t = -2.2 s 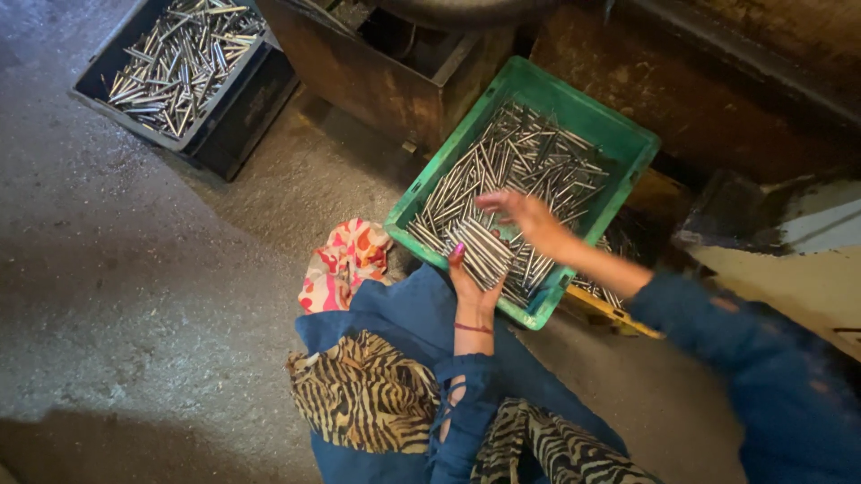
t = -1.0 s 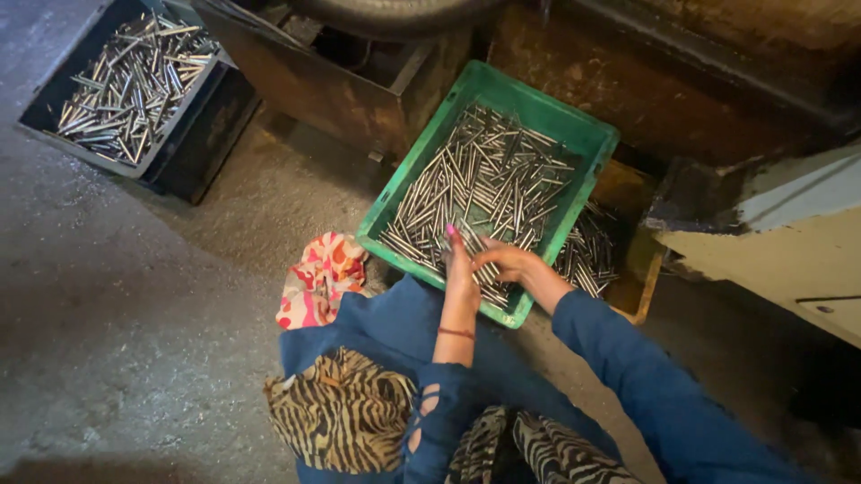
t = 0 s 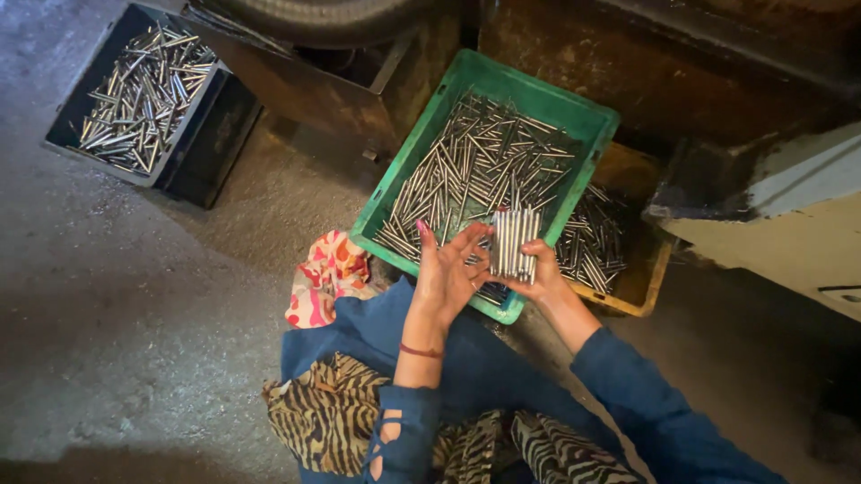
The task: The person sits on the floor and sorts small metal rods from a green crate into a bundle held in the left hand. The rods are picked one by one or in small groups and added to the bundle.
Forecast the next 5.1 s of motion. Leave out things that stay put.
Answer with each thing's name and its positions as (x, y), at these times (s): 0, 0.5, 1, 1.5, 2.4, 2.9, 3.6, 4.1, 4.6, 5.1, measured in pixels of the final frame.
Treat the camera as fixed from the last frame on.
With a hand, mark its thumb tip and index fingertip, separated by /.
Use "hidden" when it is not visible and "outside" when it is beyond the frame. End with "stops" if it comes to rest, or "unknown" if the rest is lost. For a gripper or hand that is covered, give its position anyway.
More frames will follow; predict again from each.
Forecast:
bundle of metal rods: (515, 243) (543, 252) (559, 257) (570, 260) (595, 265) (600, 251) hidden hidden hidden hidden
left hand: (416, 226)/(485, 230) (411, 236)/(491, 228) (371, 252)/(458, 234) (318, 260)/(399, 230) (116, 384)/(115, 356) unknown
right hand: (524, 249)/(489, 229) (556, 258)/(534, 218) (578, 269)/(553, 216) (590, 275)/(566, 215) (610, 270)/(598, 232) (617, 239)/(612, 231) (626, 234)/(639, 212) (606, 225)/(609, 203) (592, 258)/(595, 256) (568, 252)/(570, 248)

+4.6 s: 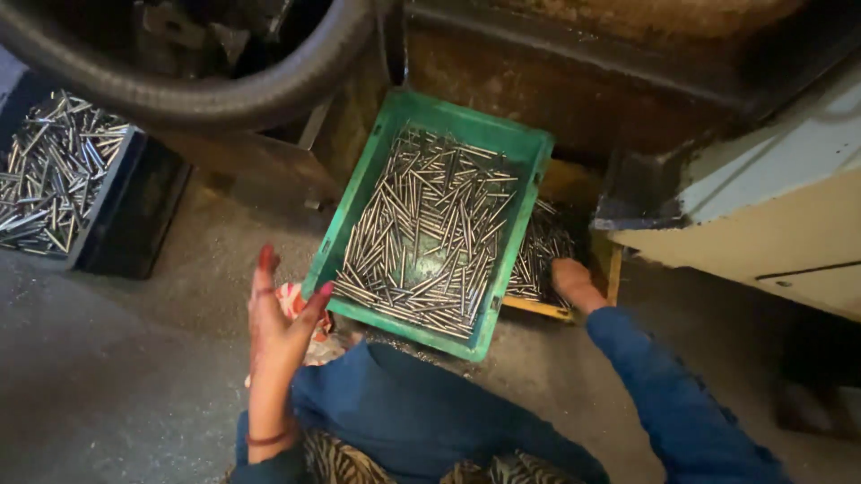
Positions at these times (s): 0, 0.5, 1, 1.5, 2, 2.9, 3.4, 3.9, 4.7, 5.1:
bundle of metal rods: hidden hidden hidden hidden hidden (421, 208) (339, 280) (336, 241) (347, 302) (328, 314)
left hand: (329, 285)/(266, 242) (248, 323)/(237, 297) (284, 283)/(296, 247) (308, 276)/(320, 261) (311, 277)/(327, 258) (332, 265)/(362, 248) (291, 285)/(313, 248) (314, 278)/(327, 257) (316, 288)/(336, 277) (289, 300)/(319, 305)
right hand: (549, 267)/(552, 263) (525, 262)/(527, 258) (575, 228)/(571, 226) (448, 217)/(428, 190) (451, 223)/(438, 217) (424, 208)/(418, 203) (338, 296)/(331, 282) (333, 257)/(332, 243) (329, 287)/(317, 279) (382, 267)/(374, 264)

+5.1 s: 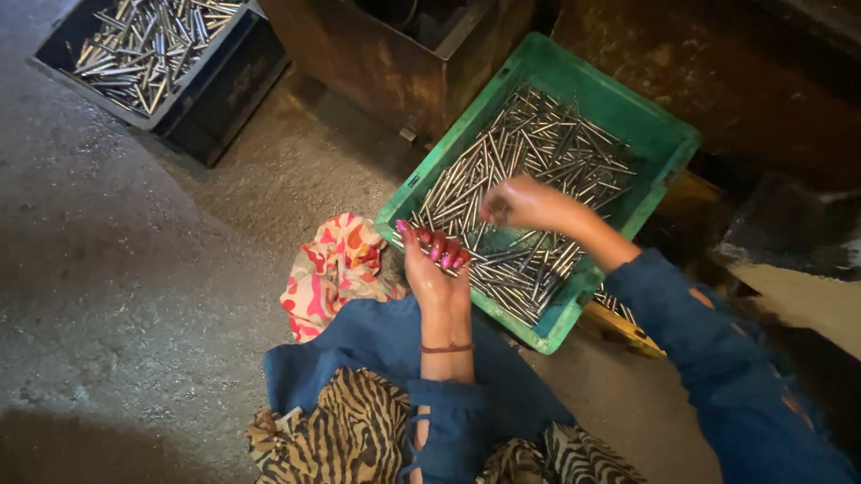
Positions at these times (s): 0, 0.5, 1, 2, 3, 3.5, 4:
bundle of metal rods: (430, 251) (429, 254) (450, 242) (410, 149) (465, 201) (519, 236) (489, 260)
left hand: (395, 225)/(425, 239) (387, 231)/(423, 240) (425, 213)/(446, 229) (416, 136)/(417, 156) (475, 194)/(476, 185) (490, 222)/(523, 216) (475, 231)/(486, 246)
right hand: (490, 222)/(480, 217) (491, 244)/(496, 237) (517, 198)/(518, 196) (526, 144)/(525, 143) (549, 209)/(534, 195) (544, 234)/(529, 216) (516, 180)/(498, 170)

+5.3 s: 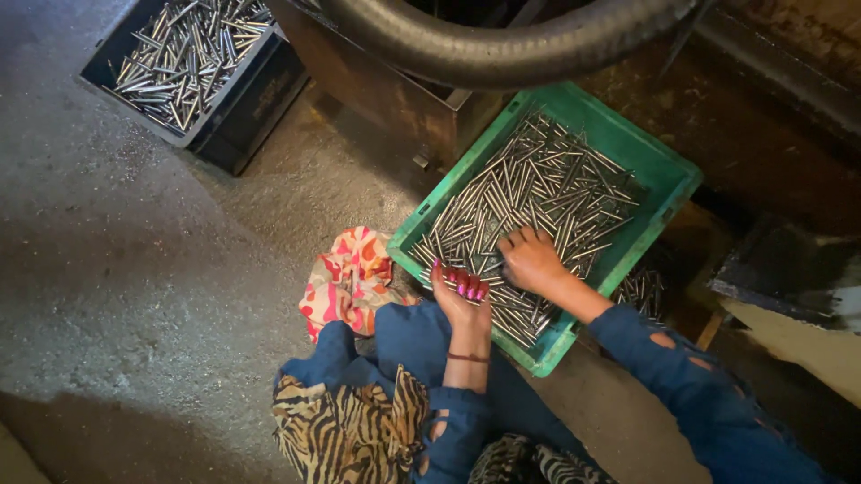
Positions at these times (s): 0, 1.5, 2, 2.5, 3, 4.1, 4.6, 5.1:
bundle of metal rods: (459, 285) (460, 286) (460, 281) (461, 283) (466, 286) (482, 274) (471, 275) (473, 270)
left hand: (434, 262)/(450, 278) (432, 264)/(447, 276) (434, 260)/(449, 276) (436, 261)/(452, 277) (439, 262)/(455, 277) (465, 250)/(490, 254) (456, 250)/(469, 258) (463, 250)/(464, 249)
right hand: (509, 266)/(505, 246) (536, 199)/(528, 202) (504, 258)/(532, 256) (522, 257)/(538, 263) (505, 220)/(502, 222) (503, 253)/(506, 255) (514, 257)/(526, 260) (524, 234)/(506, 227)

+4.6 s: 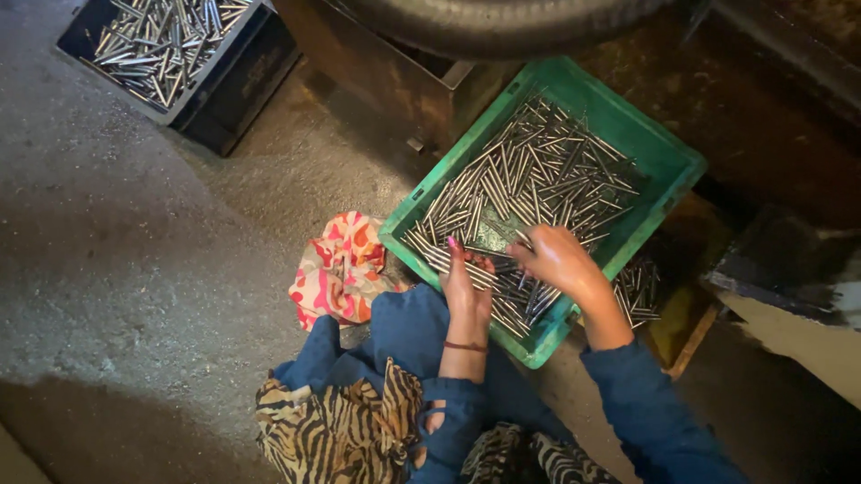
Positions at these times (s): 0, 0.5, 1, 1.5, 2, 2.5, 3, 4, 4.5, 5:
bundle of metal rods: (464, 266) (467, 261) (465, 250) (490, 275) (464, 279) (400, 352) (419, 336) (441, 336) (446, 334) (450, 332)
left hand: (450, 240)/(464, 248) (457, 241)/(458, 239) (479, 243)/(481, 250) (496, 252)/(504, 248) (457, 253)/(460, 259) (387, 329)/(392, 331) (408, 320)/(413, 318) (430, 314)/(436, 313) (436, 309)/(442, 312) (441, 307)/(448, 309)
right hand: (509, 249)/(522, 252) (520, 225)/(502, 217) (507, 226)/(474, 212) (463, 231)/(462, 261) (470, 208)/(448, 201) (567, 178)/(567, 177) (470, 219)/(454, 212) (451, 209)/(477, 208) (451, 204)/(455, 193) (476, 196)/(477, 197)

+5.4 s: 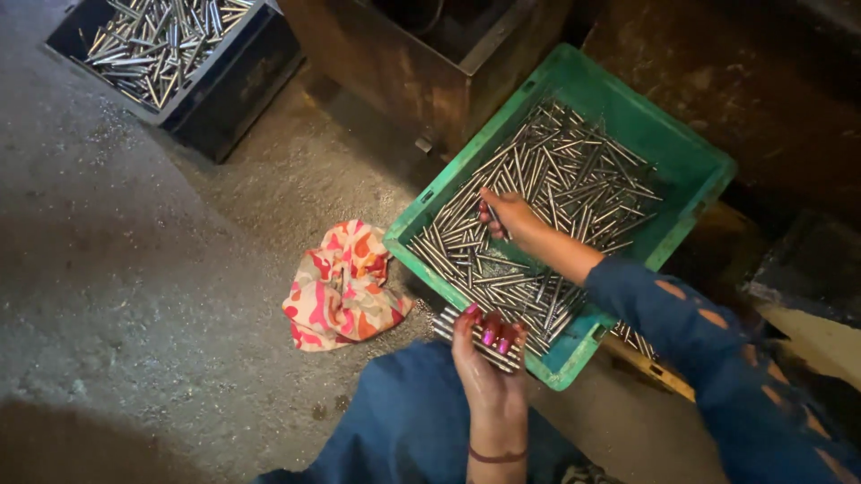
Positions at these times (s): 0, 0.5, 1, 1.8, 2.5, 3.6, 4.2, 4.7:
small bunch of metal rods: (495, 218) (494, 209) (525, 226) (512, 209) (513, 185) (516, 242) (492, 227) (478, 232)
right hand: (480, 189)/(485, 213) (469, 209)/(486, 220) (521, 201)/(518, 208) (510, 211)/(510, 201) (511, 190)/(509, 182) (510, 256)/(528, 263) (467, 237)/(499, 241) (466, 244)/(482, 223)

